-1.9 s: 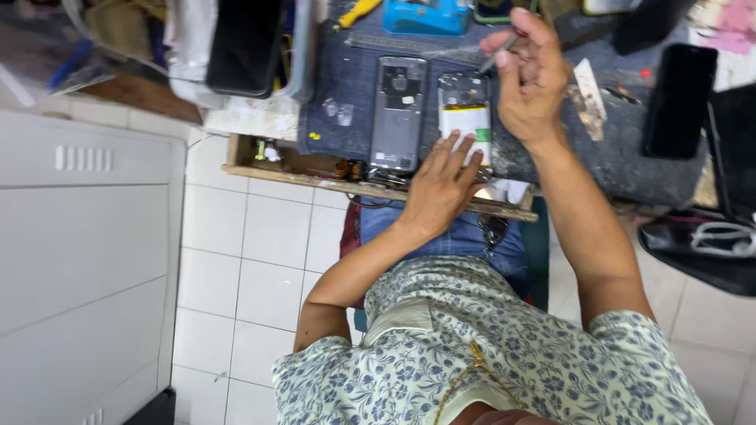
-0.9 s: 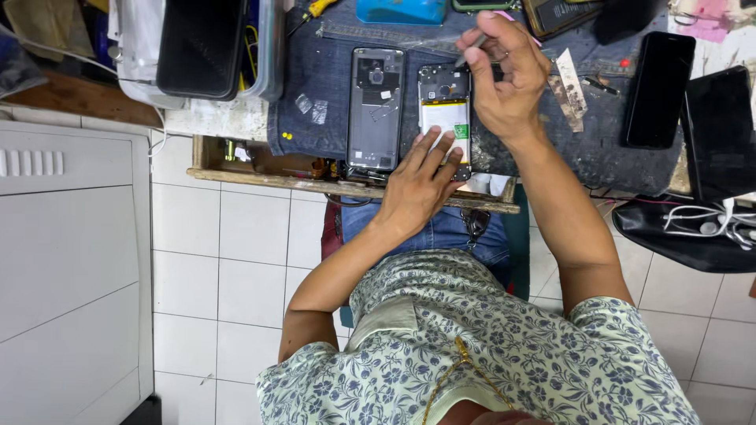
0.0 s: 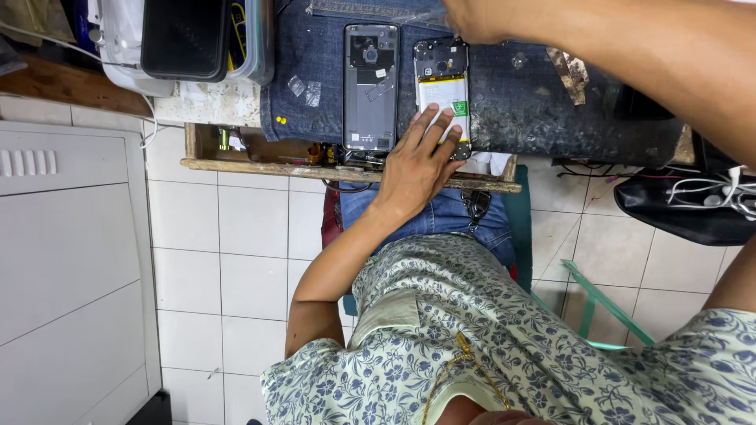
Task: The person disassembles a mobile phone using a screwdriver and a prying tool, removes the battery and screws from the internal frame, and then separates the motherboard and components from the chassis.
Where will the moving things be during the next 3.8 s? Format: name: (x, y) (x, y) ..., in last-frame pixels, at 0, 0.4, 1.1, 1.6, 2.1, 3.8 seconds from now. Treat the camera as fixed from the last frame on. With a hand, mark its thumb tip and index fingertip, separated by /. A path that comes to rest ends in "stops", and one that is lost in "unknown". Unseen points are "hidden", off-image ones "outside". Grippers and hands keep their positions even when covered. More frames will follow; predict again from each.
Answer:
left hand: (461, 164)/(457, 127) (459, 165)/(456, 127) (459, 165)/(456, 128) (458, 165)/(456, 129) (454, 167)/(455, 129) (435, 170)/(430, 142)
right hand: (455, 36)/(467, 22) (460, 36)/(464, 20) (491, 41)/(485, 20) (490, 44)/(482, 25) (488, 44)/(479, 27) unknown

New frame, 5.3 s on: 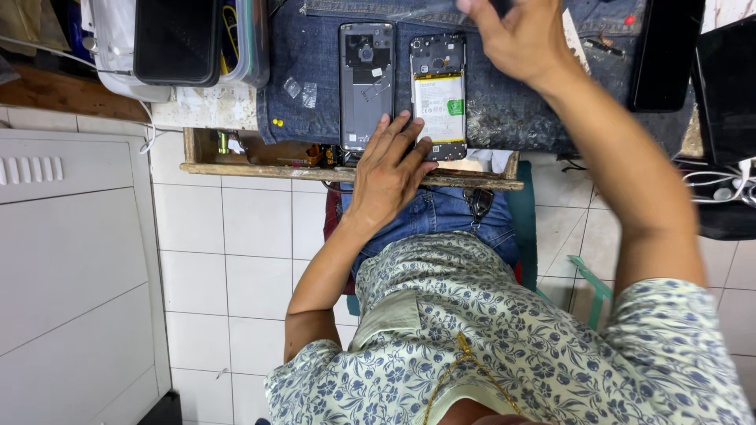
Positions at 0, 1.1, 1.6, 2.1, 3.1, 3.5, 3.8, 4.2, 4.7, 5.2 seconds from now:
silver precision screwdriver with red cap: hidden (462, 6) (447, 4) (450, 4) (456, 5) (431, 5) (431, 4) (433, 11) (427, 15) (422, 18)

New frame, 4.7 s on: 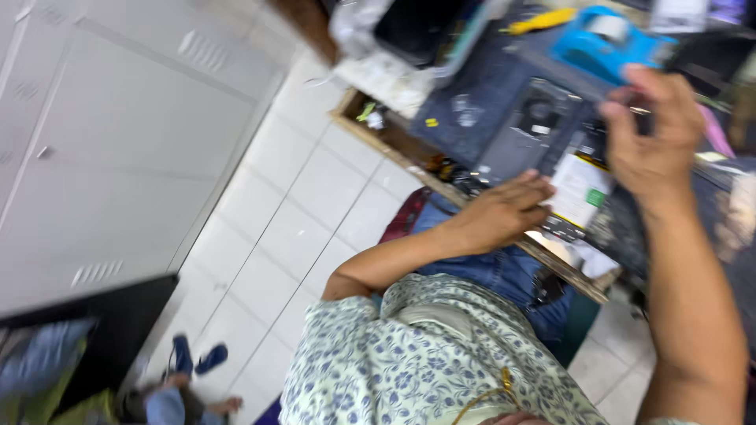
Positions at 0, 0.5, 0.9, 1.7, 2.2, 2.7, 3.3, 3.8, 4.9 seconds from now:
silver precision screwdriver with red cap: (632, 109) (624, 109) (633, 96) (666, 107) (666, 104) (678, 104) (649, 106) stops
right hand: (606, 103)/(631, 72) (599, 119)/(631, 81) (626, 103)/(658, 67) (668, 101)/(681, 96) (659, 104)/(687, 90) (669, 105)/(685, 100) (635, 112)/(671, 87) (635, 109)/(670, 80) (633, 111)/(677, 74)

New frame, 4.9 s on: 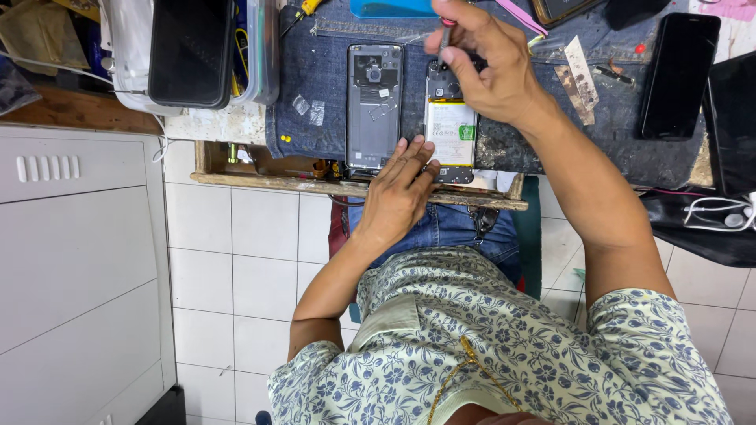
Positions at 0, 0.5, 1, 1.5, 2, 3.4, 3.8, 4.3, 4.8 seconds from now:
silver precision screwdriver with red cap: (444, 44) (480, 27) (471, 29) (439, 55) (428, 58) (448, 46) (444, 50) (434, 73) (426, 79)
right hand: (438, 53)/(442, 7) (478, 26)/(485, 19) (465, 38)/(478, 20) (436, 62)/(441, 20) (425, 59)/(422, 25) (448, 55)/(456, 21) (441, 60)/(448, 22) (429, 82)/(427, 52) (429, 83)/(424, 54)

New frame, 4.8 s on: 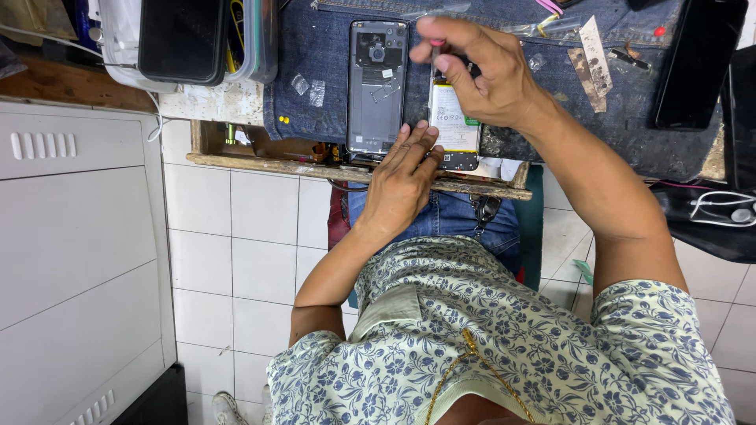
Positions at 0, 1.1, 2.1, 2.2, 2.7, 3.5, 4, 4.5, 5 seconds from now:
silver precision screwdriver with red cap: (435, 59) (555, 61) (486, 20) (495, 19) (474, 62) (494, 26) (400, 69) (498, 10) (501, 30)
right hand: (437, 64)/(434, 31) (539, 67)/(571, 27) (480, 30)/(477, 25) (480, 43)/(478, 38) (479, 64)/(481, 59) (476, 34)/(489, 28) (389, 79)/(394, 68) (487, 17)/(493, 11) (482, 51)/(484, 36)

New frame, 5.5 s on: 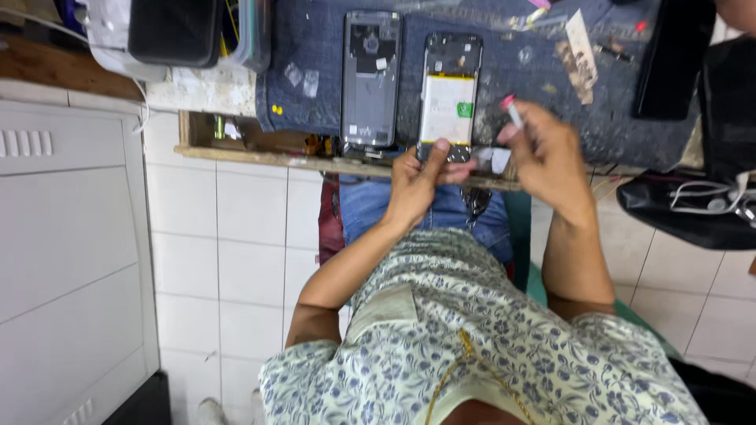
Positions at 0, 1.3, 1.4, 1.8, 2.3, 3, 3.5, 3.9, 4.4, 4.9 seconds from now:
opened phone with exposed battery: (449, 97) (334, 80) (313, 83) (294, 91) (322, 98) (320, 122) (323, 119) (334, 84) (345, 79) (312, 79)
silver precision screwdriver with red cap: (517, 118) (444, 30) (469, 14) (414, 54) (395, 37) (398, 102) (395, 104) (399, 82) (407, 78) (430, 56)
left hand: (442, 141)/(457, 144) (313, 142)/(301, 111) (303, 139)/(293, 116) (303, 147)/(290, 119) (328, 151)/(308, 100) (339, 139)/(357, 122) (343, 141)/(334, 105) (342, 132)/(323, 66) (349, 121)/(337, 61) (322, 112)/(311, 60)
right hand: (509, 127)/(503, 102) (436, 40)/(427, 24) (457, 30)/(453, 16) (400, 66)/(403, 57) (385, 44)/(386, 40) (398, 103)/(397, 101) (391, 105)/(390, 99) (384, 94)/(410, 66) (395, 75)/(413, 70) (426, 64)/(428, 52)

